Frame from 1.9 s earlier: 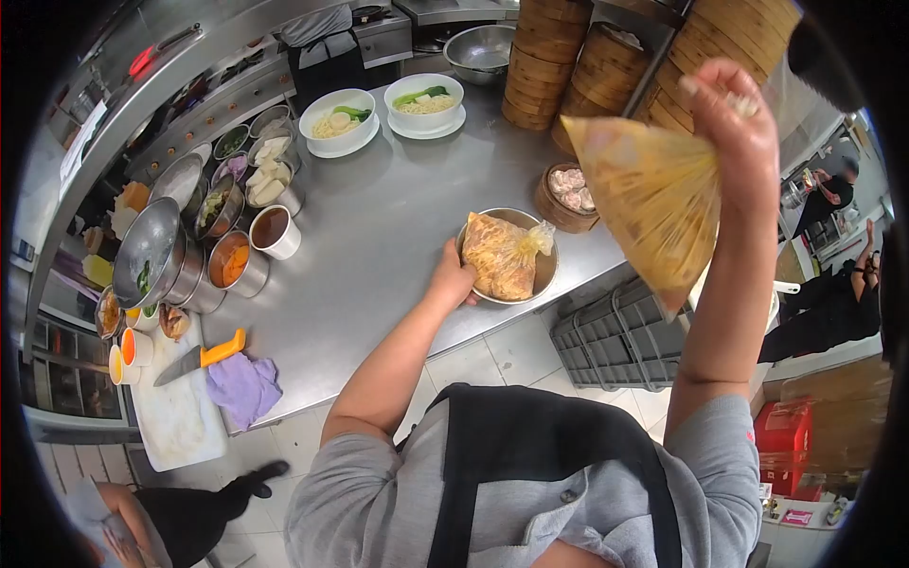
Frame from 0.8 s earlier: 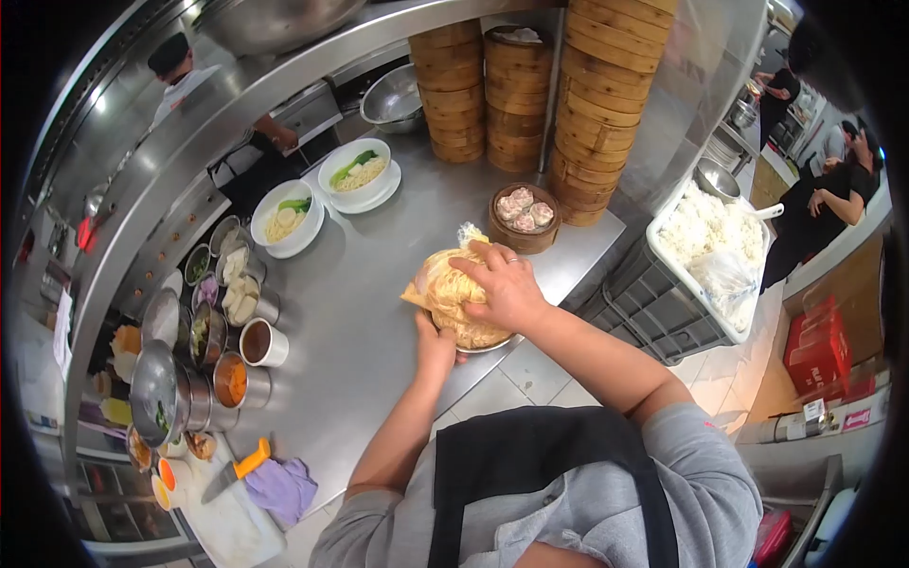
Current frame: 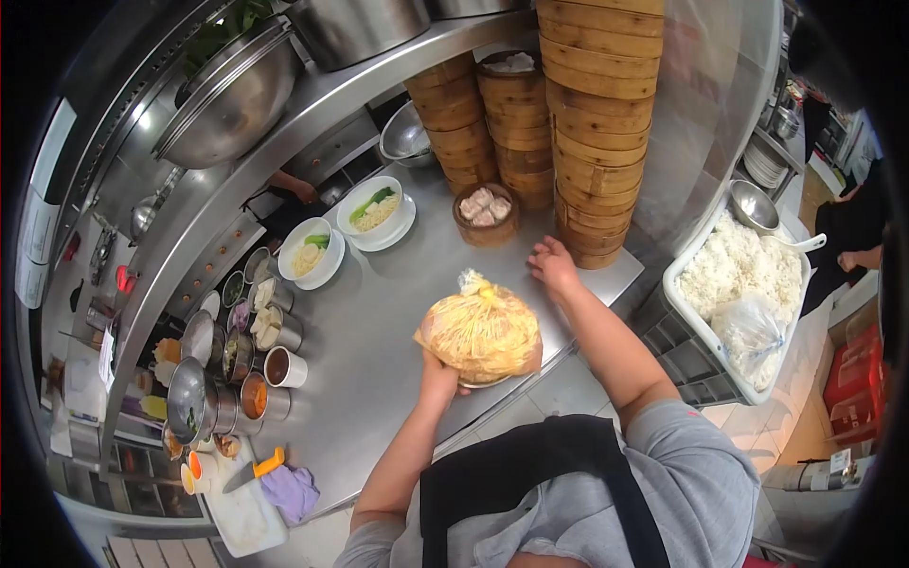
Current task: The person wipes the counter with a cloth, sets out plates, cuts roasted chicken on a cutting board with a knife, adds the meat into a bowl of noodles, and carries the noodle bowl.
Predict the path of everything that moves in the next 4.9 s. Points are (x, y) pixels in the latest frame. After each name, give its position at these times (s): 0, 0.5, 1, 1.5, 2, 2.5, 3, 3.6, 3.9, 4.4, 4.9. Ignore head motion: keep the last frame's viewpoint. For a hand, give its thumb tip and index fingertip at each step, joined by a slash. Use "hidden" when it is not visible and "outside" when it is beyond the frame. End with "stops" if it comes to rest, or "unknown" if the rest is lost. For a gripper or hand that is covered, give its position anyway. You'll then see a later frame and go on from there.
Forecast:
large plastic bag of yellow food: (480, 334) (526, 250) stops
small steel bowl holding bagged food: (481, 372) (526, 282) (514, 280) stops
purple cloth: (290, 491) (290, 491) (290, 491) (359, 425) (410, 340) (510, 327) (367, 435) (403, 451) (397, 457) (443, 392) (450, 391)
left hand: (459, 352)/(438, 334) (500, 264)/(487, 260) (320, 432)/(307, 427) (357, 456)/(338, 444) (359, 548)/(355, 540) (407, 508)/(406, 498) (406, 520)/(395, 507) (390, 492)/(390, 488) (407, 436)/(399, 435) (427, 406)/(418, 402) (439, 418)/(429, 413)
right hand: (535, 253)/(545, 234) (609, 324)/(604, 322) (567, 361)/(558, 357) (370, 470)/(352, 447) (389, 374)/(391, 342) (502, 352)/(508, 314) (364, 477)/(341, 462) (445, 402)/(434, 379) (441, 403)/(433, 378) (450, 405)/(439, 380) (449, 406)/(438, 382)

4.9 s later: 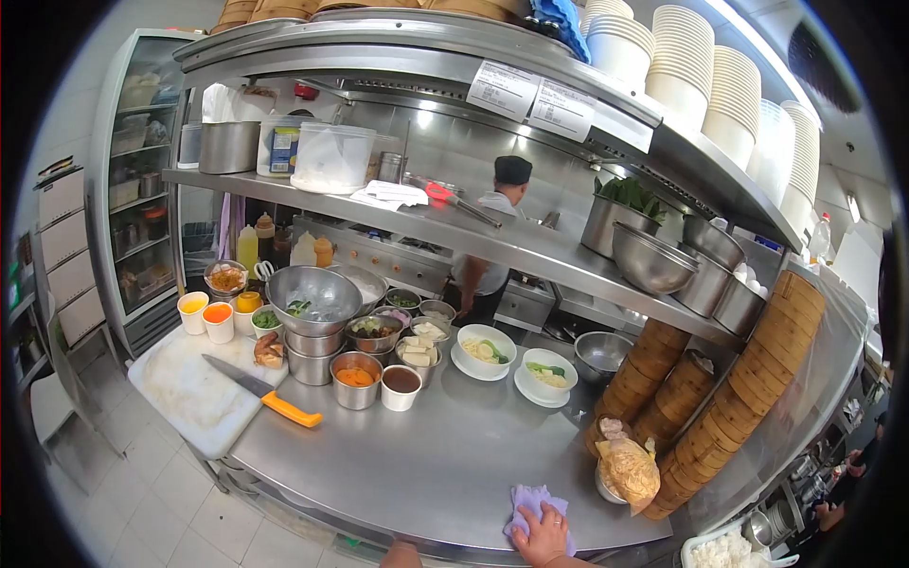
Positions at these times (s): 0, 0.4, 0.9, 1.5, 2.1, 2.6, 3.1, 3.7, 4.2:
smaller round white plate: hidden hidden outside (443, 484) (513, 447) (520, 431) (520, 431) (521, 436) (531, 433)
larger round white plate: hidden hidden hidden (429, 486) (483, 452) (438, 425) stops
left hand: (424, 536)/(417, 526) (424, 542)/(418, 531) outside (411, 488)/(410, 467) (473, 439)/(460, 433) (422, 425)/(403, 420) (501, 455)/(496, 436) (511, 463)/(510, 453) (546, 474)/(555, 455)

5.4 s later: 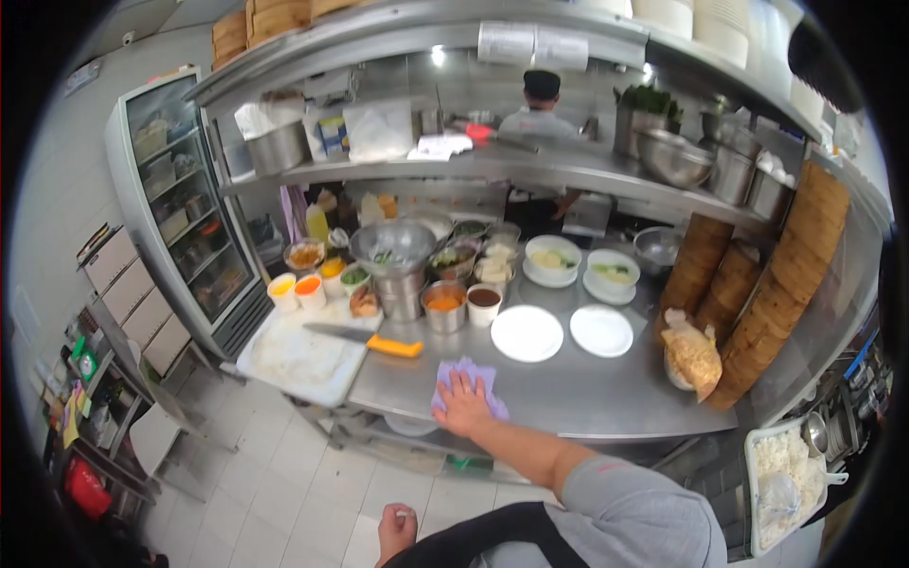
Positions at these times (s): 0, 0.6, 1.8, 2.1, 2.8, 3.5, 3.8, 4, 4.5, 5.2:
purple cloth: (469, 389) (528, 401) (612, 397) (612, 396) (596, 391) (596, 391) (596, 391) (596, 391) (559, 392) (493, 379)
square white dish: hidden hidden hidden hidden (386, 437) (392, 398) (396, 355) (402, 342) stops
knife with orange handle: (368, 339) (368, 339) (368, 339) (368, 339) (366, 339) (331, 326) stops
left hand: (411, 507)/(403, 505) (460, 483)/(460, 480) (599, 451)/(595, 447) (542, 459)/(534, 460) (368, 456)/(369, 449) (367, 411)/(377, 411) (385, 365)/(395, 377) (384, 361)/(392, 374) (504, 372)/(497, 377) (507, 385)/(503, 361)
right hand: (436, 406)/(443, 378) (529, 427)/(515, 403) (597, 424)/(596, 396) (593, 421)/(592, 394) (402, 349)/(395, 335) (350, 327)/(344, 313) (388, 349)/(379, 340) (496, 367)/(489, 355) (538, 414)/(536, 389) (504, 366)/(509, 350)

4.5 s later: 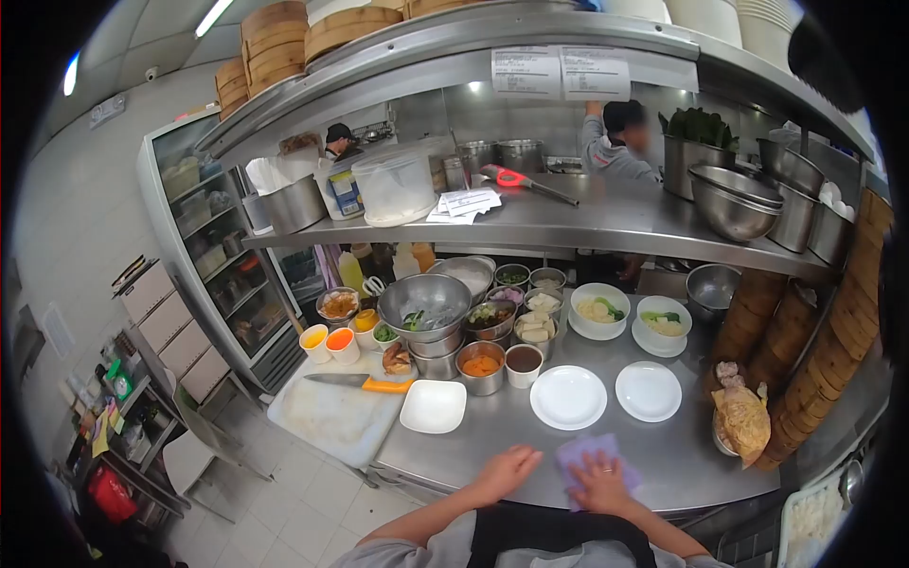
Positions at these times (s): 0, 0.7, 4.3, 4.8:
purple cloth: (595, 467) (526, 450) (517, 455) (731, 479)
left hand: (536, 453)/(528, 457) (542, 456)/(540, 429) outside (497, 464)/(484, 475)
right hand: (571, 489)/(571, 463) (540, 437)/(546, 419) (514, 483)/(515, 463) (717, 490)/(731, 488)

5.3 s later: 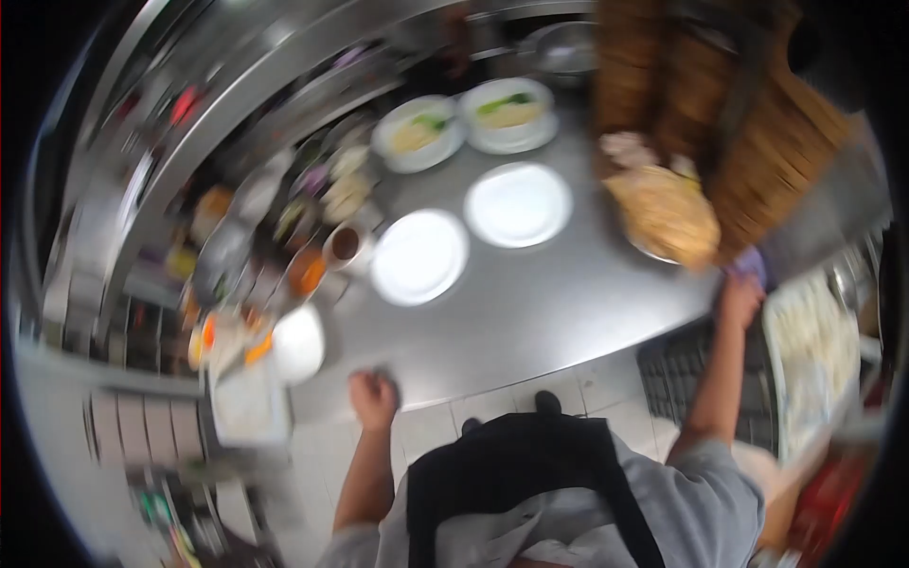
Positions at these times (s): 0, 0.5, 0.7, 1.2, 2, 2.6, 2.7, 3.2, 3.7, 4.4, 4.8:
purple cloth: (747, 270) (630, 307) (512, 314) (320, 395) (306, 400) (349, 410) (347, 402) (377, 389) (381, 375) (373, 486) (452, 369)
left hand: (380, 377)/(373, 375) (378, 381)/(369, 382) (390, 445)/(384, 454) (378, 548)/(367, 538) (388, 537)/(382, 530) (400, 535)/(398, 528) (403, 539)/(401, 532) (414, 544)/(412, 534) (438, 566)/(436, 558) (370, 565)/(351, 555) outside
right hand: (732, 268)/(748, 271) (606, 322)/(619, 314) (490, 343)/(497, 325) (320, 428)/(307, 415) (307, 433)/(298, 417) (316, 423)/(318, 416) (324, 425)/(320, 413) (328, 390)/(328, 400) (363, 413)/(337, 402) (348, 507)/(350, 497) (408, 401)/(398, 367)

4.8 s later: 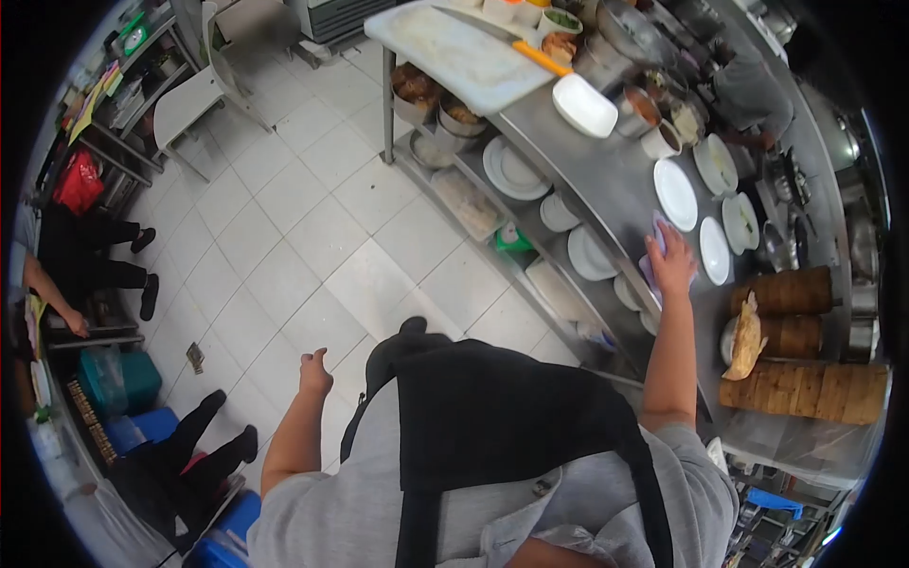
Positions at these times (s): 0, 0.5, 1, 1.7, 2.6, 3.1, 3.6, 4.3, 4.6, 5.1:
purple cloth: (659, 258) (641, 247) (566, 156) (549, 134) stops
left hand: (318, 369)/(324, 344) (343, 359)/(348, 318) (330, 395)/(327, 377) (366, 281)/(366, 265) (673, 266)/(672, 272) (597, 258)/(598, 269) (534, 251)/(539, 264) (579, 250)/(578, 263) (590, 260)/(587, 268) (648, 278)/(643, 287)
right hand: (646, 238)/(662, 220) (610, 250)/(632, 216) (538, 167)/(542, 124) (546, 173)/(563, 146) (642, 290)/(637, 273) (581, 305)/(569, 282) (536, 301)/(520, 275) (561, 298)/(550, 263) (579, 300)/(570, 268) (625, 316)/(624, 295)

